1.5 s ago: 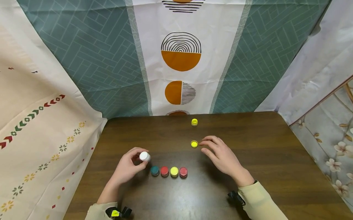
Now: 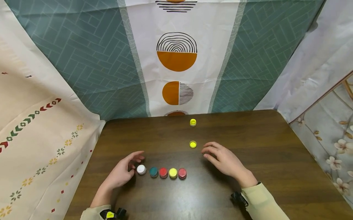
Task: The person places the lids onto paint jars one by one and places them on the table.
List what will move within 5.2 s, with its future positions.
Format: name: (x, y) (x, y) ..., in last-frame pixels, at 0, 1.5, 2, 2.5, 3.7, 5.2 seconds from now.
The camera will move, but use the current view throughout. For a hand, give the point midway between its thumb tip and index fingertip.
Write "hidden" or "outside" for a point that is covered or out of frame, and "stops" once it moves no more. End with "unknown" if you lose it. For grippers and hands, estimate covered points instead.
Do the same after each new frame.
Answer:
yellow paint jar: (193, 123) (193, 123) (193, 123) (189, 114) (179, 143) (183, 148)
yellow paint jar lid: (193, 145) (193, 145) (193, 145) (193, 145) (197, 138) (189, 148)
left hand: (138, 160) (191, 123) (192, 123) (190, 115) (179, 143) (183, 149)
right hand: (202, 155) (205, 151) (204, 150) (200, 147) (192, 139) (186, 148)

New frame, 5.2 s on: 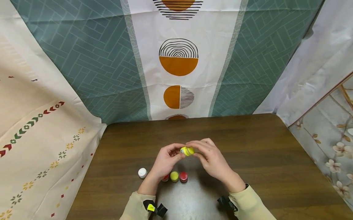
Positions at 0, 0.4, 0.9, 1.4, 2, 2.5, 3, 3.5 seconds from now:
left hand: (184, 152) (186, 153) (187, 154) (187, 154) (188, 155) (187, 154) (188, 157) (188, 158)

